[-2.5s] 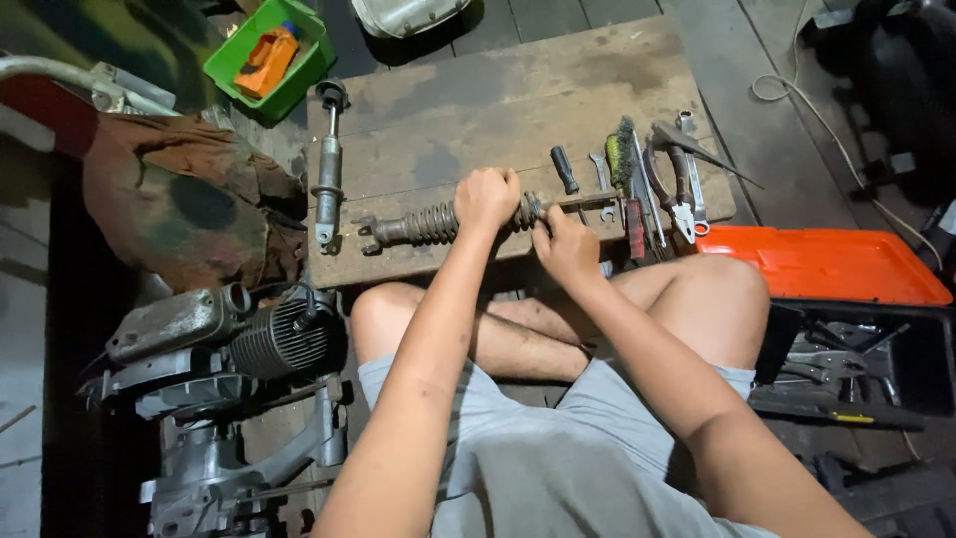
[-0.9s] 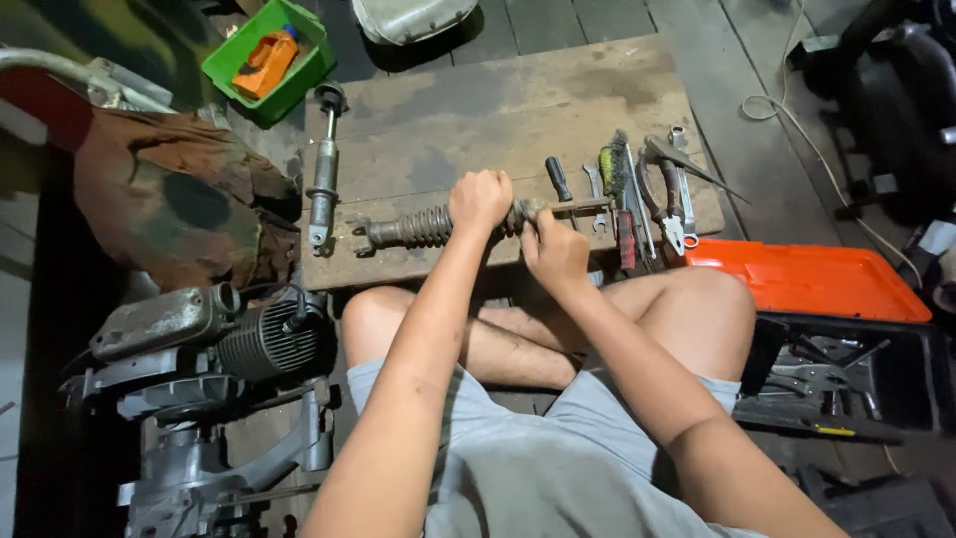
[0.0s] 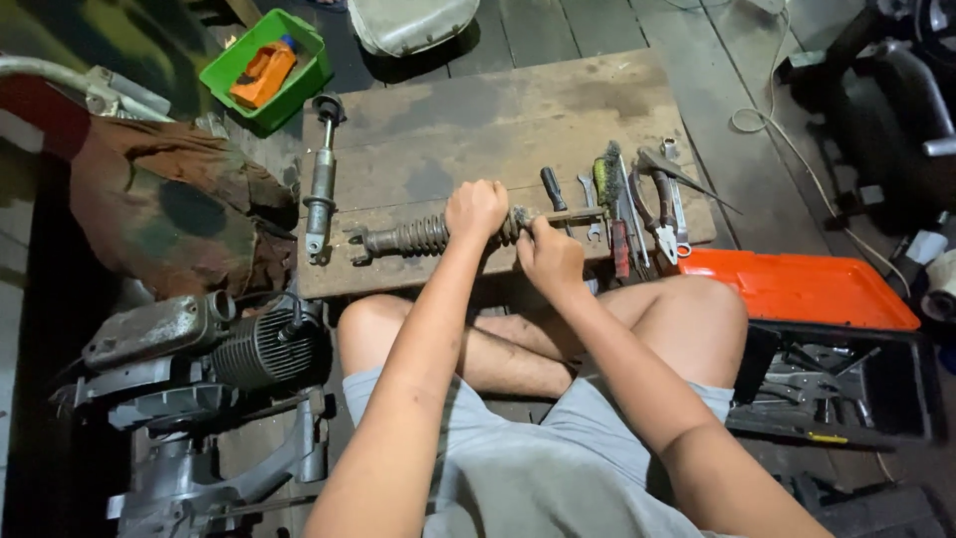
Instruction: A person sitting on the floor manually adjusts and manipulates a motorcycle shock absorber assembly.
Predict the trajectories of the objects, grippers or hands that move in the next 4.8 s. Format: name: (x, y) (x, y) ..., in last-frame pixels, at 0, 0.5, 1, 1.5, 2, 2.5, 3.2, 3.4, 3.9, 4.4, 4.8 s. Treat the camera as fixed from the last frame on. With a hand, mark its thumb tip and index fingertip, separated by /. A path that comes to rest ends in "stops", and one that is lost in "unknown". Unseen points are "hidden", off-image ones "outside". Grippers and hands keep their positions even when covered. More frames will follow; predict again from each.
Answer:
left hand: (494, 187)/(490, 201) (494, 186)/(488, 201) (493, 183)/(489, 198) (492, 182)/(490, 196) (502, 181)/(492, 195) (515, 181)/(501, 195) (506, 190)/(494, 194) (504, 192)/(492, 200) (502, 197)/(495, 206) stops
right hand: (523, 233)/(533, 237) (520, 236)/(532, 240) (519, 235)/(531, 240) (521, 237)/(532, 241) (528, 229)/(532, 224) (532, 227)/(536, 215) (534, 221)/(537, 212) (535, 222)/(540, 216) (529, 230)/(539, 234) stops

